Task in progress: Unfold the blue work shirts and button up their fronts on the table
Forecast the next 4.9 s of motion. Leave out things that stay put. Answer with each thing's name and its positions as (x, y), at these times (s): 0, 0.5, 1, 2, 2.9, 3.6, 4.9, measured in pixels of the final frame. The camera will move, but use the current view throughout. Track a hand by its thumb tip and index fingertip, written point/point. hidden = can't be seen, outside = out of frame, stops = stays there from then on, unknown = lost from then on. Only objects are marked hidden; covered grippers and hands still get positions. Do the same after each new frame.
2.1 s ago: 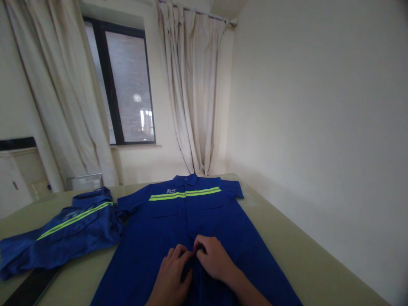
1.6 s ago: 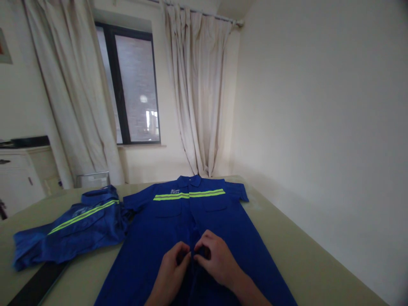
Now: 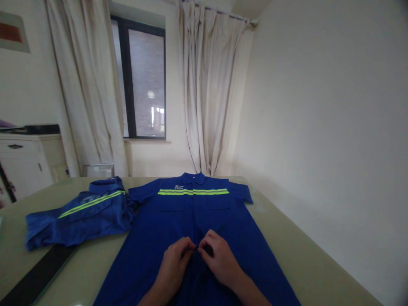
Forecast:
left hand: (191, 249)/(195, 254) (194, 246)/(199, 249) (194, 247)/(198, 252) (191, 246)/(196, 248) (195, 242)/(194, 249) (195, 244)/(195, 249) (196, 246)/(194, 251)

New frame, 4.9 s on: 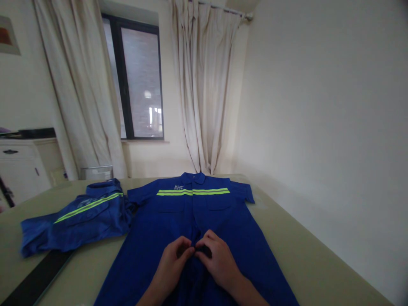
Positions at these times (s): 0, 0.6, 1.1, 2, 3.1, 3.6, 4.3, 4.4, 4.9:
blue work shirt with reflective stripes: (194, 227) (194, 227) (194, 227) (194, 227) (194, 226) (194, 227) (196, 231) (197, 233) (198, 237)
left hand: (195, 246)/(193, 251) (194, 251)/(191, 255) (192, 248)/(191, 250) (195, 253)/(197, 253) (195, 252)/(195, 251) (194, 253)/(193, 249) (204, 290)/(214, 262) outside/(215, 265) (194, 294)/(206, 279)
right hand: (198, 251)/(195, 250) (200, 253)/(195, 255) (197, 254)/(193, 252) (197, 250)/(195, 252) (199, 251)/(195, 253) (204, 249)/(198, 248) (209, 240)/(202, 243) (208, 237)/(204, 243) (199, 239)/(198, 237)

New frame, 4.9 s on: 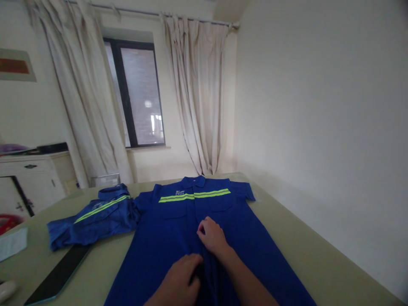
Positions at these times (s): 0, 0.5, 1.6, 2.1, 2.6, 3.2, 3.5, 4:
blue work shirt with reflective stripes: (198, 229) (201, 224) (200, 225) (201, 225) (202, 226) (203, 236) (204, 235) (204, 239)
left hand: (196, 276)/(206, 264) (197, 227)/(201, 230) (201, 221)/(201, 225) (200, 222)/(204, 224) (203, 238)/(207, 225) (198, 228)/(201, 230) (200, 223)/(199, 224) (200, 224)/(202, 224)
right hand: (200, 231)/(199, 230) (204, 229)/(202, 231) (204, 224)/(202, 226) (205, 225)/(205, 228) (213, 225)/(206, 216) (204, 226)/(202, 225) (205, 227)/(202, 225) (204, 226)/(205, 227)

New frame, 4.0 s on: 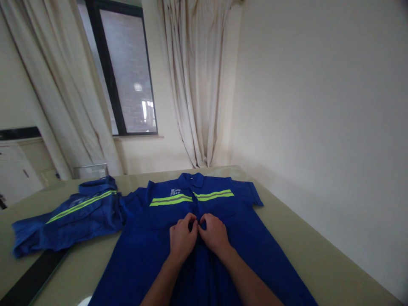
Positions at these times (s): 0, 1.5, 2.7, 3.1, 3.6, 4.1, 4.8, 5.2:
blue work shirt with reflective stripes: (199, 237) (199, 238) (201, 251) (201, 247) (201, 248) stops
left hand: (194, 221)/(197, 221) (193, 218)/(199, 218) (198, 235)/(200, 230) (195, 216)/(196, 217) (194, 212)/(196, 214) (196, 212)/(199, 213) stops
right hand: (199, 223)/(200, 224) (200, 219)/(200, 223) (201, 215)/(199, 216) stops

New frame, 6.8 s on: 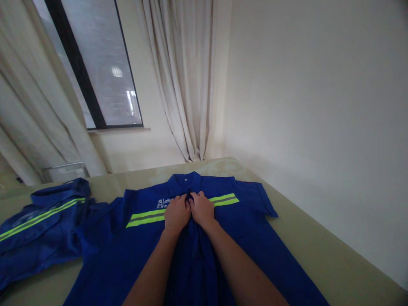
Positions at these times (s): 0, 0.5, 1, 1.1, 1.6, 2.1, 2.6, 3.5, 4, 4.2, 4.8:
blue work shirt with reflective stripes: (194, 252) (192, 252) (192, 251) (192, 251) (192, 252) (192, 252) (192, 252) (198, 251) (189, 250) (191, 249) (197, 227)
left hand: (186, 199)/(187, 195) (186, 196)/(188, 194) (187, 195)/(188, 193) (187, 194)/(188, 193) (186, 193)/(186, 191) (187, 193)/(187, 194) (187, 193)/(189, 194) (202, 229)/(204, 208) outside/(214, 281) outside/(217, 267) (201, 230)/(205, 214)
right hand: (192, 198)/(190, 195) (191, 196)/(190, 196) (192, 196)/(190, 194) (192, 197)/(190, 195) (191, 197)/(189, 196) (190, 194)/(189, 193) (190, 193)/(190, 195) (205, 185)/(204, 180) (193, 182)/(193, 178) (188, 191)/(188, 184) (208, 254)/(207, 224)

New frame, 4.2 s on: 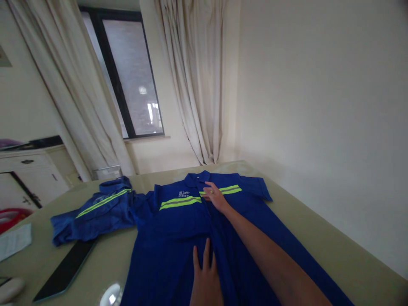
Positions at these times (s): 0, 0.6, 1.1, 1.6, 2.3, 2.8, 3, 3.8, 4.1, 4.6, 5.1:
blue work shirt with reflective stripes: (208, 233) (211, 216) (211, 211) (208, 223) (207, 225) (209, 244) (209, 241) (150, 200) (141, 205) (136, 217) (136, 217)
left hand: (222, 277)/(229, 249) (215, 219)/(218, 208) (214, 285)/(209, 249) outside (176, 261)/(176, 251) (181, 277)/(183, 268) (209, 249)/(203, 226) (95, 153)/(102, 148) (144, 203)/(144, 194) (201, 240)/(203, 225) (198, 243)/(201, 233)
right hand: (204, 188)/(204, 182) (221, 235)/(220, 214) (218, 209)/(221, 200) (241, 305)/(232, 253) (229, 294)/(240, 299) (302, 239)/(303, 256) (287, 263)/(286, 277) (288, 246)/(293, 262) (279, 247)/(287, 260) (205, 237)/(205, 233) (204, 230)/(203, 226)

